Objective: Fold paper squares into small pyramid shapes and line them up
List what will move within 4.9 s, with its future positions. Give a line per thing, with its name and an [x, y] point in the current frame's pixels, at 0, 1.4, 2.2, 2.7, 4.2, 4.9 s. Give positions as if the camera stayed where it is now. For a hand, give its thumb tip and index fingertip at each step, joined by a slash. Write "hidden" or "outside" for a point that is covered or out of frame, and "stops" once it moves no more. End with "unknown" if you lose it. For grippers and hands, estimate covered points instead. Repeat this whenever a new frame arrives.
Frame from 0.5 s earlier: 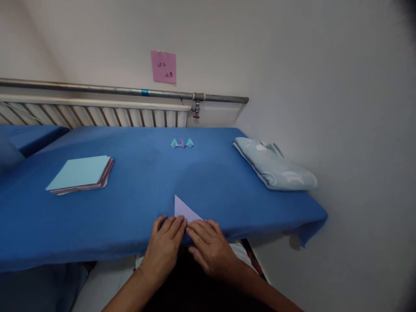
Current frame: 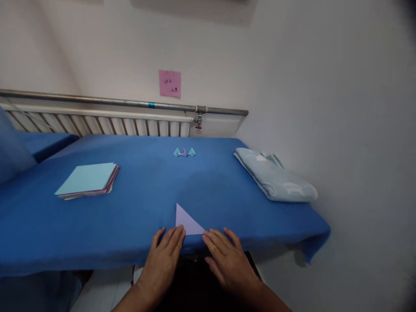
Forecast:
purple folded paper: [188, 224] [182, 212] [177, 240] [177, 251] [185, 248] [183, 231]
left hand: [171, 246]/[187, 231] [196, 247]/[193, 220] [178, 253]/[176, 261] [171, 254]/[173, 262] [178, 251]/[179, 258] [180, 229]/[182, 219]
right hand: [208, 253]/[199, 236] [199, 239]/[188, 222] [194, 251]/[181, 241] [193, 232]/[185, 235] [188, 251]/[181, 243] [190, 233]/[178, 227]

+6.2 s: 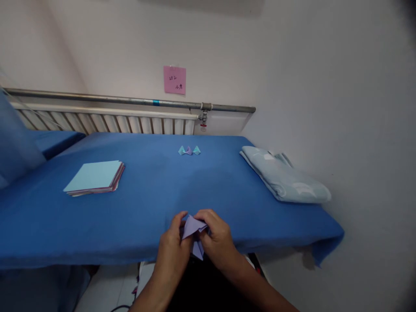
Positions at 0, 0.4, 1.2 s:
left hand: [189, 228]/[189, 213] [186, 232]/[190, 215] [186, 241]/[185, 230]

